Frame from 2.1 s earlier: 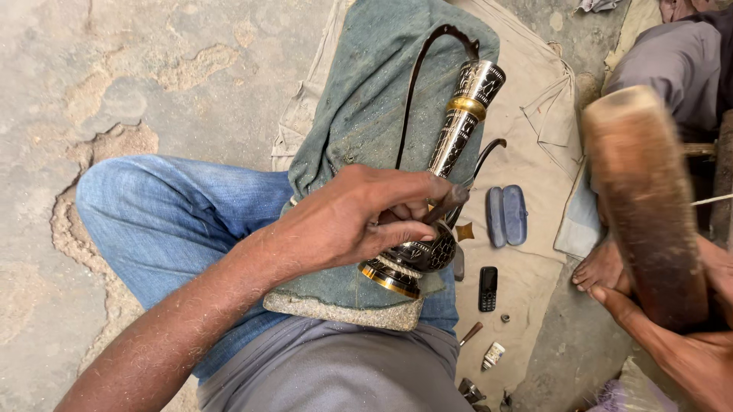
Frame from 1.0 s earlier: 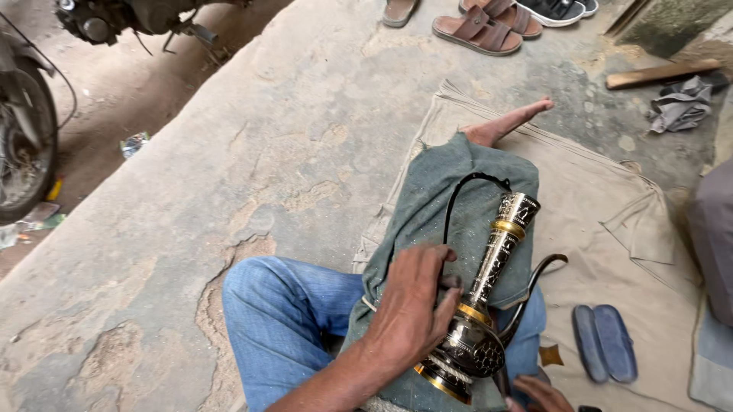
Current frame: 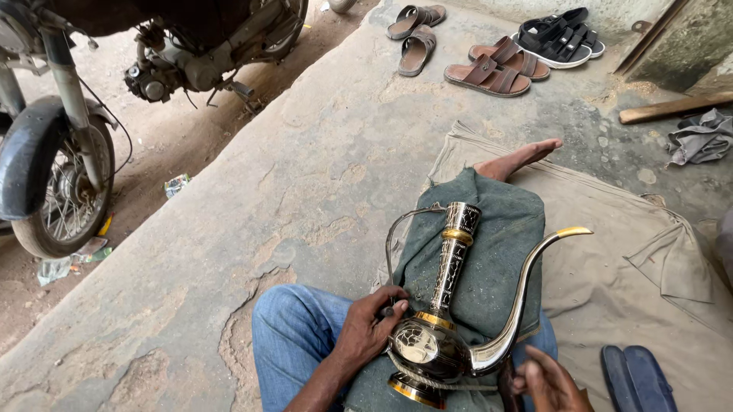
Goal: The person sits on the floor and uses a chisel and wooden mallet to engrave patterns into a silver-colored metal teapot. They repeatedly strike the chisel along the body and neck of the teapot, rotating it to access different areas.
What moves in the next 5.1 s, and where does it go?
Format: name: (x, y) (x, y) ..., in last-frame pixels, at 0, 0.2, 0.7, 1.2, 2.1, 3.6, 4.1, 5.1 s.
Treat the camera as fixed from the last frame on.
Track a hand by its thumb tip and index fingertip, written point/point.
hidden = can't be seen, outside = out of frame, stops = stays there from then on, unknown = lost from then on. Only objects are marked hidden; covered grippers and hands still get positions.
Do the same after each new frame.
small metal chisel: (386, 310) (364, 304) (330, 302) (451, 332) (498, 387) (497, 378) (499, 400) outside
wooden mallet stick: (508, 387) (511, 391) (573, 367) outside outside outside outside outside
left hand: (405, 307)/(404, 296) (369, 317)/(367, 294) (333, 314)/(339, 295) (465, 366)/(467, 352) (454, 411)/(500, 372) (470, 398)/(493, 370) (467, 404)/(500, 390) outside/(492, 404)
right hand: (521, 357)/(520, 343) (503, 373)/(496, 350) (518, 382)/(521, 362) outside outside outside outside outside

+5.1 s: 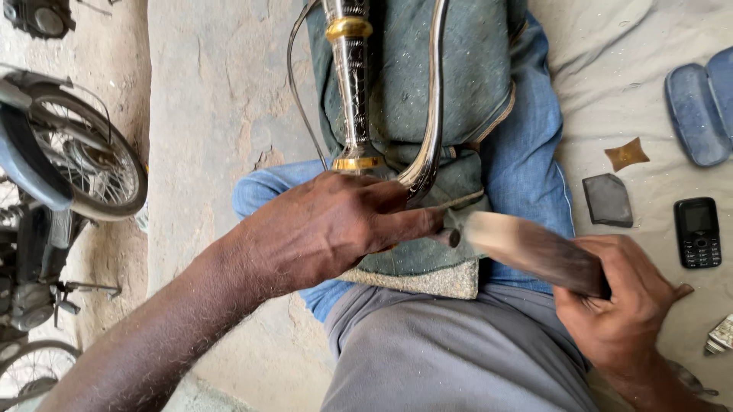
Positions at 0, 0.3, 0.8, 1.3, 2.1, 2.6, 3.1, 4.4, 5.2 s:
small metal chisel: (440, 235) (428, 232) (407, 198) (411, 212) (421, 230) (410, 212) (421, 160) stops
wooden mallet stick: (538, 254) (583, 239) (690, 194) (528, 222) (558, 252) (599, 185) (596, 156) (600, 121) (546, 131)
left hand: (399, 246)/(439, 215) (403, 233)/(436, 216) (399, 228)/(410, 183) (392, 244)/(409, 195) (386, 246)/(423, 209) (396, 231)/(419, 192) (410, 197)/(419, 152) stops
right hand: (559, 270)/(581, 251) (554, 264)/(568, 256) (590, 247)/(617, 214) (583, 245)/(597, 202) (586, 242)/(603, 216) (563, 237)/(579, 214) (597, 223)/(618, 185) (580, 204)/(595, 163) (572, 205)/(580, 164)

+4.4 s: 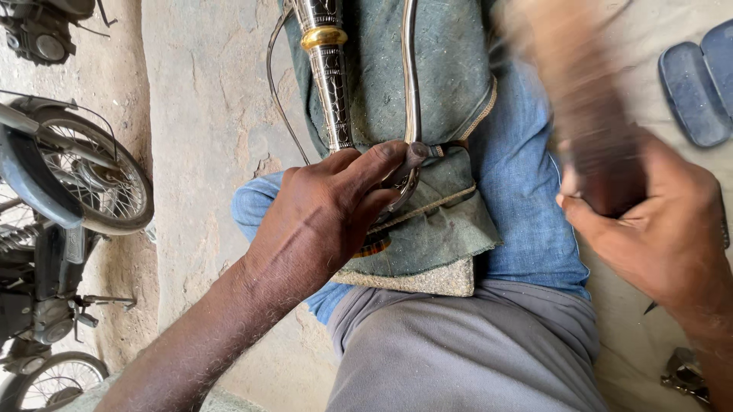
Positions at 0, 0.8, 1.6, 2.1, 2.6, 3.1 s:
small metal chisel: (408, 159) (404, 159) (401, 160) (402, 164) (397, 166) (383, 169)
wooden mallet stick: (582, 109) (528, 123) (568, 104) (529, 137) (576, 95) (533, 151)
left hand: (393, 198)/(404, 149) (394, 200)/(401, 151) (386, 199)/(398, 147) (384, 203)/(397, 146) (378, 201)/(393, 154) (372, 204)/(387, 155)
right hand: (568, 193)/(579, 151) (559, 196)/(565, 154) (566, 192)/(568, 153) (577, 188)/(571, 154) (565, 187)/(565, 146) (579, 186)/(574, 137)

